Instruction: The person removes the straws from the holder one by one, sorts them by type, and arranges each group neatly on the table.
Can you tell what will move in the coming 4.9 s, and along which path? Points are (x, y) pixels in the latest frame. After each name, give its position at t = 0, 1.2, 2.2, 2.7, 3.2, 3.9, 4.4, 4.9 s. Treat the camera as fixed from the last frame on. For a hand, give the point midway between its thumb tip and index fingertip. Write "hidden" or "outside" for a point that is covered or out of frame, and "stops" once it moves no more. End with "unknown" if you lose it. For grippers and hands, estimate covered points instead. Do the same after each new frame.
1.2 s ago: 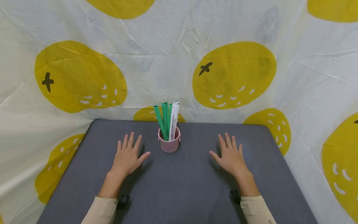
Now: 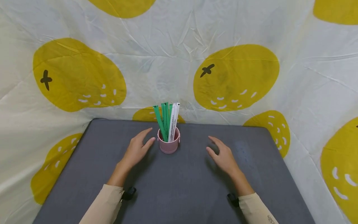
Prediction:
white paper-wrapped straw: (175, 124) (175, 124) (175, 124) (173, 124) (173, 124) (179, 119) (186, 109) (197, 111)
left hand: (157, 134) (164, 134) stops
right hand: (211, 143) (196, 130) (180, 120) (178, 122) (177, 123) (182, 115) (189, 103) (201, 104)

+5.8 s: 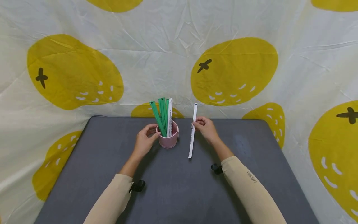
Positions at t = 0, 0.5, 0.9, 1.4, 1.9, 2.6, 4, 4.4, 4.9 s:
white paper-wrapped straw: (193, 131) (190, 141) (188, 145) (187, 147) stops
right hand: (197, 122) (193, 132) (191, 136) (190, 138) (190, 140) (189, 141) (190, 134) (185, 122) (176, 114)

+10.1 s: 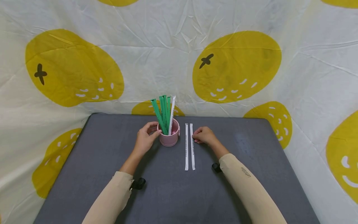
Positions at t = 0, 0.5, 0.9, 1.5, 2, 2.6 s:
white paper-wrapped straw: (172, 117) (172, 117) (172, 117) (172, 117) (172, 116) (177, 111)
right hand: (197, 137) (193, 124) (185, 115) (176, 113) (176, 110) (182, 101)

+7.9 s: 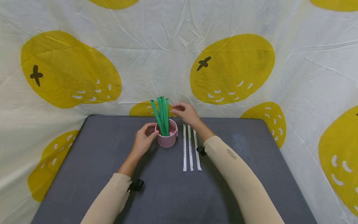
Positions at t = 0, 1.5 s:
green paper-wrapped straw: (167, 118) (183, 103)
right hand: (175, 109) (193, 86)

